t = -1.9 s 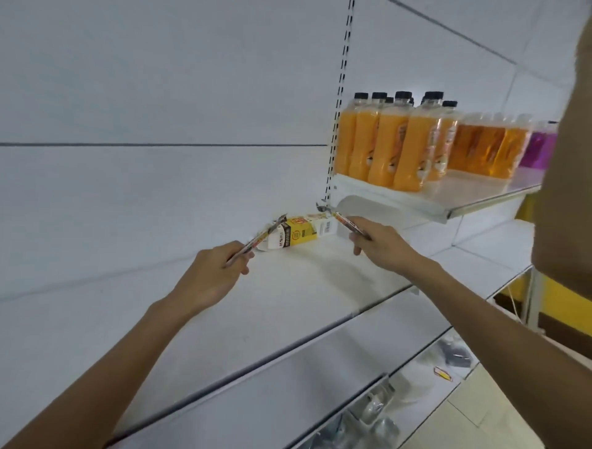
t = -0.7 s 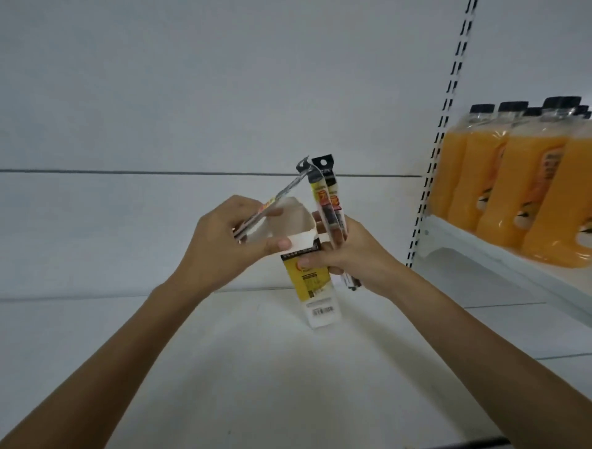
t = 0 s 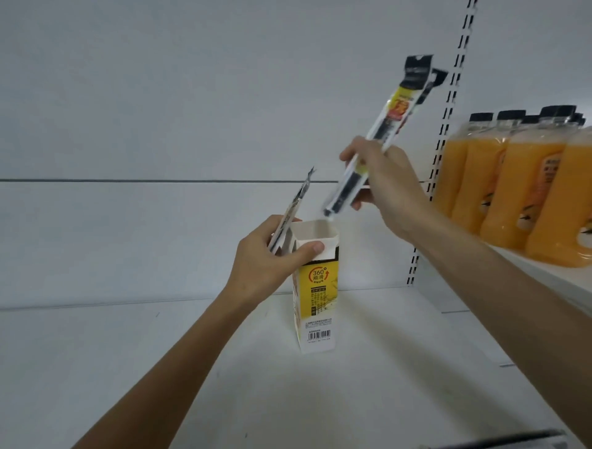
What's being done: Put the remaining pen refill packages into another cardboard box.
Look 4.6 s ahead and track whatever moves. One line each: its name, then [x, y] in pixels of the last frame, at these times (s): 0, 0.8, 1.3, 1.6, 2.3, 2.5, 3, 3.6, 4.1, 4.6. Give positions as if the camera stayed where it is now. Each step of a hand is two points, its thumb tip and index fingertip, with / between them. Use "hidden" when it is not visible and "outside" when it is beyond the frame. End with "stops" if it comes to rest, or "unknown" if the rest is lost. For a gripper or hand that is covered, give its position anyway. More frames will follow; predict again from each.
yellow and white cardboard box: [315, 288] [316, 288] [317, 286] [319, 288] [322, 288] [321, 288] [263, 283] outside hidden outside
pair of pen refill packages: [379, 139] [316, 227] [316, 227] hidden hidden hidden hidden hidden hidden hidden
pair of pen refill packages: [290, 214] [303, 206] [362, 150] [335, 181] [326, 215] [320, 226] hidden hidden hidden hidden
left hand: [319, 240]/[307, 226] [325, 233]/[303, 234] [325, 235]/[303, 217] [324, 232]/[302, 215] [330, 234]/[308, 218] [324, 232]/[305, 218] [219, 285]/[179, 253] unknown
right hand: [353, 141]/[344, 162] [290, 198]/[301, 214] [376, 129]/[368, 129] [344, 157]/[339, 161] [324, 199]/[318, 198] [325, 244]/[325, 205] [263, 298]/[261, 260] outside unknown

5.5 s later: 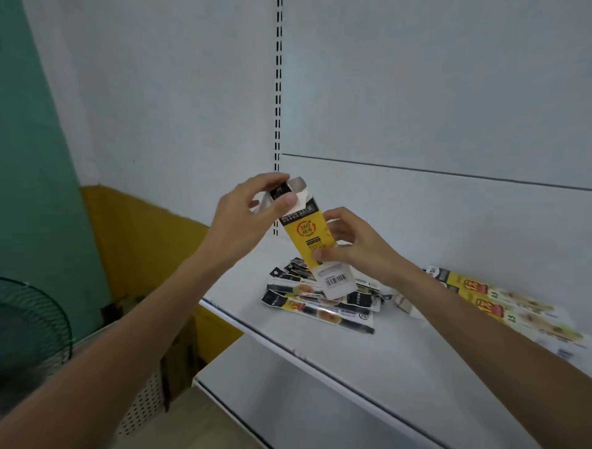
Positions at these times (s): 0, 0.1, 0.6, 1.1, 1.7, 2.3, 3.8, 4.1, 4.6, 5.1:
yellow and white cardboard box: [313, 239] [304, 231] [257, 233] [247, 231] [241, 230] [240, 229] [237, 225] [237, 227] [243, 229] [238, 228]
pair of pen refill packages: hidden hidden hidden [338, 277] [319, 277] [320, 184] hidden hidden hidden hidden
pair of pen refill packages: hidden hidden hidden hidden hidden hidden hidden hidden [321, 271] [334, 262]
left hand: [294, 191]/[291, 174] [291, 180]/[287, 165] [268, 186]/[258, 169] [259, 186]/[253, 171] [253, 191]/[257, 184] [259, 194]/[248, 191] [256, 190]/[253, 157] [258, 192]/[257, 178] [262, 193]/[257, 182] [257, 193]/[250, 188]
right hand: [312, 253]/[316, 223] [302, 245]/[309, 219] [291, 292]/[293, 272] [332, 257]/[318, 266] [312, 286]/[320, 279] [303, 167]/[303, 180] [255, 164]/[253, 158] [287, 179]/[278, 177] [315, 279]/[321, 262] [330, 266]/[336, 273]

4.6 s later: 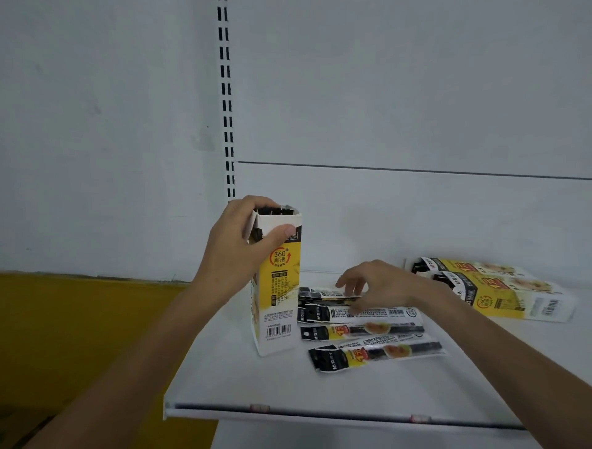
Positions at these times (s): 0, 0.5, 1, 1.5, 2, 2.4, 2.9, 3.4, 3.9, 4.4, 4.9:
pair of pen refill packages: [342, 297] [352, 282] [353, 179] [352, 118] [345, 117] [291, 172] hidden hidden hidden hidden hidden
pair of pen refill packages: hidden hidden hidden hidden hidden hidden [339, 293] [351, 300] [347, 284] [357, 256] [337, 117]
left hand: [289, 223]/[283, 208] [287, 225]/[281, 219] [289, 228]/[283, 220] [292, 231]/[284, 213] [298, 231]/[291, 217] [294, 226]/[287, 214] [290, 225]/[284, 196] [290, 226]/[286, 207] [289, 226]/[279, 215] [288, 226]/[284, 205] [291, 229]/[282, 219]
right hand: [344, 310]/[333, 286] [349, 288]/[358, 294] [349, 179]/[333, 167] [342, 104]/[333, 123] [308, 97]/[327, 114] [259, 185]/[254, 196] [300, 187]/[289, 191] [341, 294]/[335, 286] [345, 290]/[353, 294] [350, 260]/[344, 261] [332, 114]/[315, 132]

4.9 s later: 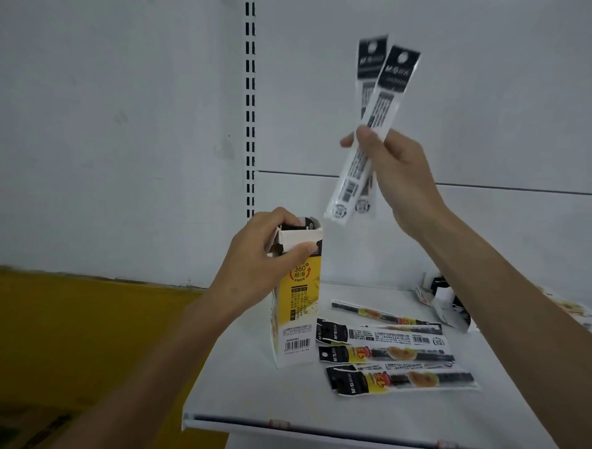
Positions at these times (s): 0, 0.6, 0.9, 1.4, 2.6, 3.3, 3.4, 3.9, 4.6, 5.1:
pair of pen refill packages: [371, 132] [306, 203] [301, 211] [301, 217] [305, 223] hidden hidden hidden hidden hidden
pair of pen refill packages: [381, 316] [381, 316] [381, 316] [381, 316] [377, 268] [384, 288] [377, 255] [402, 132] [318, 197] [307, 202]
left hand: [315, 240]/[307, 231] [321, 241]/[311, 232] [323, 242]/[315, 232] [320, 245]/[301, 197] [323, 242]/[307, 228] [317, 243]/[309, 230] [325, 243]/[312, 225] [323, 244]/[321, 229] [327, 244]/[324, 226] [316, 239]/[289, 189]
right hand: [360, 127]/[342, 145] [289, 205]/[287, 204] [298, 209]/[293, 206] [310, 200]/[320, 230] [393, 265]/[376, 264] [359, 283]/[363, 283] [362, 240]/[359, 244] [393, 108]/[373, 136] [294, 197]/[312, 218] [307, 181]/[298, 179]

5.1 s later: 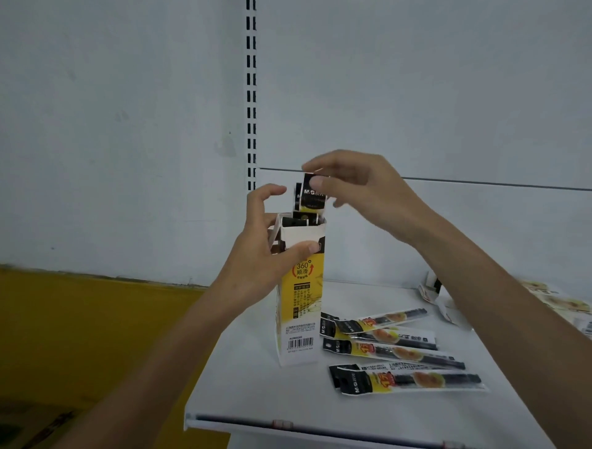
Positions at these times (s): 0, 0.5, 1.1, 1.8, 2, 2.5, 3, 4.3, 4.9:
pair of pen refill packages: [310, 199] [313, 219] hidden hidden hidden hidden hidden hidden hidden
bunch of pen refill packages: [379, 326] [379, 326] [379, 327] [380, 313] [377, 282] [392, 168] [321, 182] [305, 221] hidden
pair of pen refill packages: hidden hidden hidden hidden hidden hidden [333, 332] [333, 332] [352, 328]
left hand: [319, 237]/[292, 186] [320, 239]/[299, 186] [322, 240]/[316, 217] [323, 242]/[314, 224] [325, 242]/[319, 204] [328, 243]/[319, 234] [328, 244]/[320, 233] [324, 244]/[320, 210] [333, 242]/[331, 218]
right hand: [310, 178]/[301, 176] [314, 197]/[301, 203] [385, 324]/[361, 313] [356, 313]/[373, 314] [360, 273]/[365, 279] [375, 167]/[377, 161] [305, 181]/[307, 174] [324, 236]/[322, 239] [355, 321]/[357, 308]

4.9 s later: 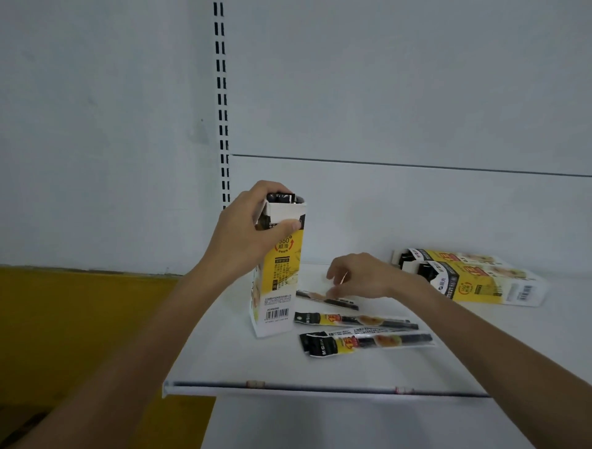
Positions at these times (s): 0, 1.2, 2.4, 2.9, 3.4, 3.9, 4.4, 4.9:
pair of pen refill packages: [319, 297] [329, 137] [320, 116] [331, 88] [321, 95] [293, 124] [335, 107] [310, 111]
left hand: [300, 218]/[296, 195] [296, 219]/[286, 187] [299, 221]/[290, 192] [296, 221]/[281, 203] [293, 227]/[274, 205] [295, 226]/[274, 200] [292, 229]/[277, 199] [296, 230]/[280, 210]
right hand: [325, 295]/[327, 284] [310, 172]/[320, 179] [288, 135]/[286, 169] [309, 93]/[311, 118] [310, 101]/[313, 129] [274, 152]/[289, 169] [324, 107]/[325, 134] [297, 131]/[297, 153]

